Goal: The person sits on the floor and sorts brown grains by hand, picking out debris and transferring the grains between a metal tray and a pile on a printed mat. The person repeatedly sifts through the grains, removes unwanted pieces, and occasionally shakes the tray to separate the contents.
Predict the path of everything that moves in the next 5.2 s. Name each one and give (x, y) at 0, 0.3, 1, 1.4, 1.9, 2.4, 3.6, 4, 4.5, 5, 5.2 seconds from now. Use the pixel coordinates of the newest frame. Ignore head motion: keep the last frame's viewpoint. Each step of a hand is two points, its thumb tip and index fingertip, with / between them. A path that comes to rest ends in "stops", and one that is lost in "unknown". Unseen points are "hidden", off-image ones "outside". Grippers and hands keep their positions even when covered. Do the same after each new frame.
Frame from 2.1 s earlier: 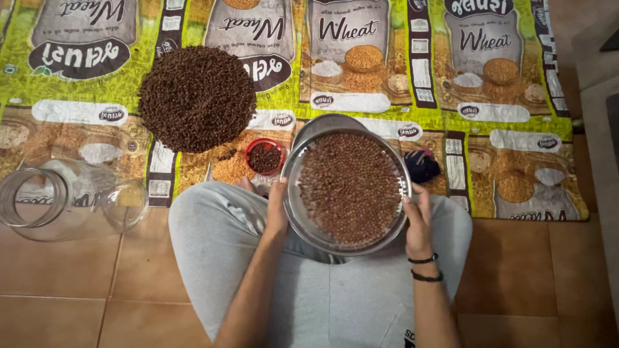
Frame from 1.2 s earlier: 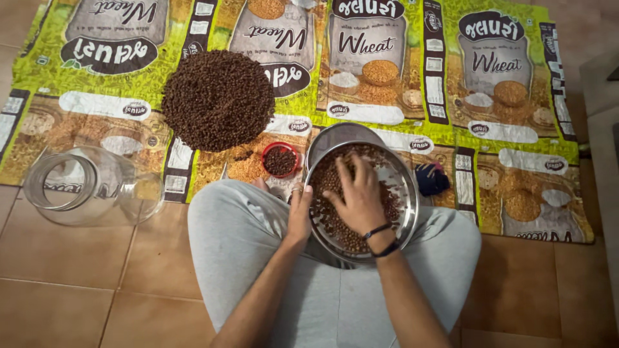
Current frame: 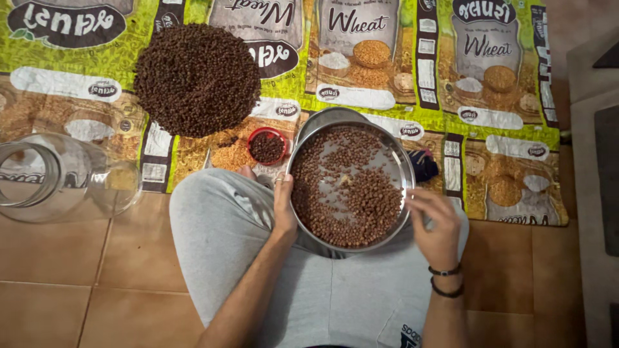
round steel tray of brown grains: (350, 187) (354, 188) (362, 193) (360, 195) (358, 196) (364, 196) (361, 200) (361, 198) (361, 199) (365, 197) (366, 196)
left hand: (288, 177)/(296, 166) (289, 177)/(298, 166) (306, 182)/(309, 178) (301, 185)/(303, 169) (303, 188)/(307, 172) (305, 182)/(306, 167) (304, 183)/(311, 182) (304, 185)/(311, 184) (304, 186)/(312, 186) (303, 185)/(309, 176) (304, 186)/(314, 180)
right hand: (408, 206)/(406, 199) (424, 195)/(420, 181) (421, 200)/(420, 183) (412, 203)/(430, 185) (395, 205)/(416, 179) (430, 198)/(424, 185) (365, 176)/(363, 172) (360, 178)/(361, 172) (362, 178)/(363, 175) (394, 186)/(396, 180) (353, 175)/(355, 169)

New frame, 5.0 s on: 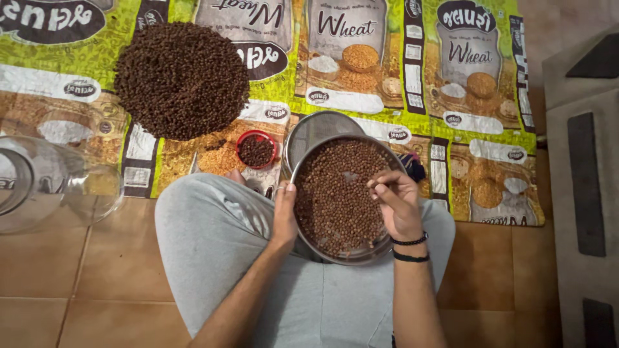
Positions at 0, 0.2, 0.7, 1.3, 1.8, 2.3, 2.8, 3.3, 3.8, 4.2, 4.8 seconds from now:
right hand: (379, 189)/(380, 183) (339, 178)/(342, 172) (287, 143)/(284, 136) (414, 195)/(406, 188) (409, 194)/(400, 182) (405, 193)/(395, 186) (405, 193)/(396, 185) (404, 193)/(394, 188) (407, 194)/(401, 187) (413, 193)/(404, 186) (351, 194)/(365, 167)

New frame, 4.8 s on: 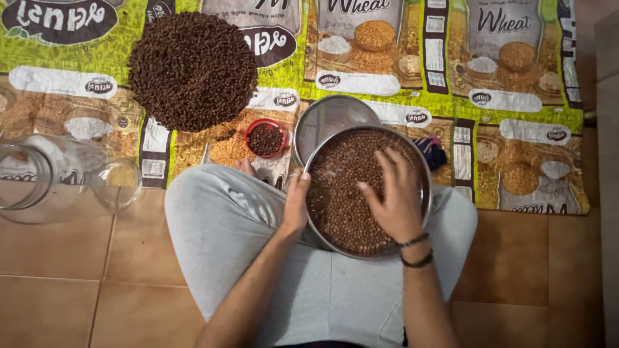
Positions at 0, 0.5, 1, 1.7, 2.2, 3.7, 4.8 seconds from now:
right hand: (362, 181)/(378, 152) (338, 217)/(339, 209) (329, 206)/(337, 178) (373, 209)/(382, 182) (403, 212)/(396, 209) (362, 197)/(391, 161) (331, 239)/(328, 217)

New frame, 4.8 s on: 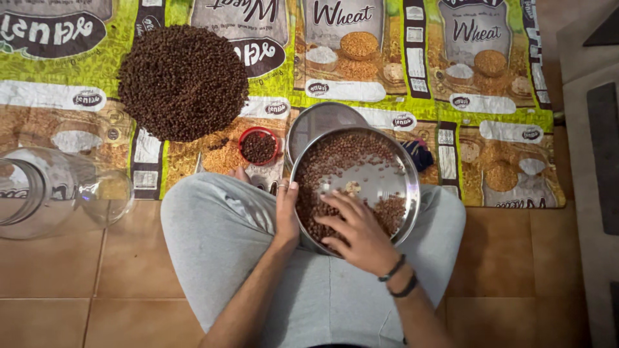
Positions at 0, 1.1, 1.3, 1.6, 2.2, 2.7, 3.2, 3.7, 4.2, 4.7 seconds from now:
right hand: (323, 242)/(319, 220) (367, 197)/(367, 190) (360, 192)/(360, 188) (364, 193)/(364, 185) (358, 194)/(362, 191) (296, 150)/(296, 140) (418, 188)/(426, 176) (417, 193)/(414, 181) (413, 195)/(412, 183) (412, 196)/(413, 183)

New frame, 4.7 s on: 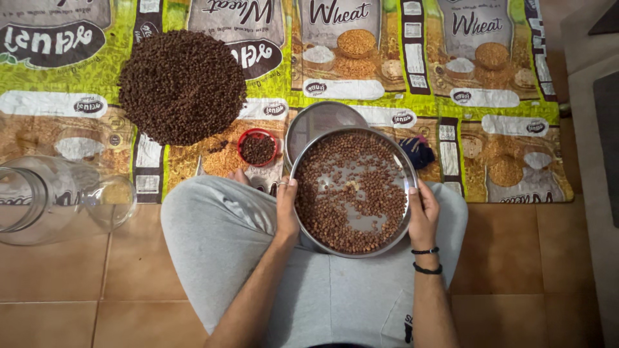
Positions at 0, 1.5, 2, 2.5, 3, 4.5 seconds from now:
left hand: (292, 182)/(296, 174) (294, 184)/(299, 177) (300, 184)/(308, 179) (300, 185)/(306, 178) (299, 184)/(305, 180) (303, 184)/(304, 190)
right hand: (412, 190)/(413, 177) (405, 198)/(418, 180) (327, 185)/(346, 154) (351, 214)/(349, 204) (319, 225)/(324, 198) (340, 238)/(341, 223)

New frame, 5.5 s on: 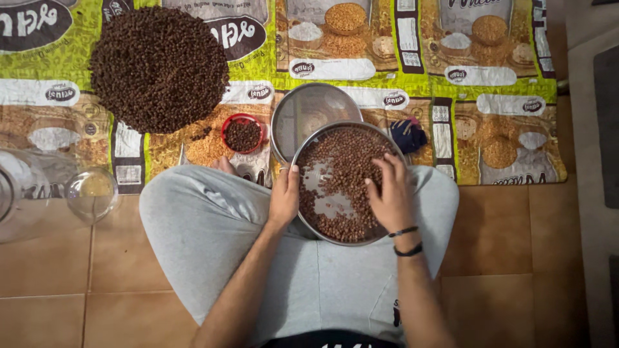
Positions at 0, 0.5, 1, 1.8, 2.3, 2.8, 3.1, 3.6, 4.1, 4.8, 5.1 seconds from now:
left hand: (293, 168)/(297, 167) (293, 168)/(297, 174) (291, 167)/(294, 176) (280, 165)/(290, 162) (285, 171)/(281, 159) (286, 175)/(290, 162) (291, 177)/(294, 165) (288, 169)/(295, 167) (295, 169)/(295, 180) (295, 169)/(297, 175) (295, 171)/(295, 168)
right hand: (368, 180)/(375, 160) (346, 211)/(342, 201) (321, 222)/(318, 195) (410, 176)/(410, 159) (411, 174)/(408, 158) (416, 177)/(416, 163) (419, 176)/(416, 164) (406, 182)/(413, 166) (394, 182)/(414, 156) (314, 192)/(309, 176) (363, 178)/(362, 167)

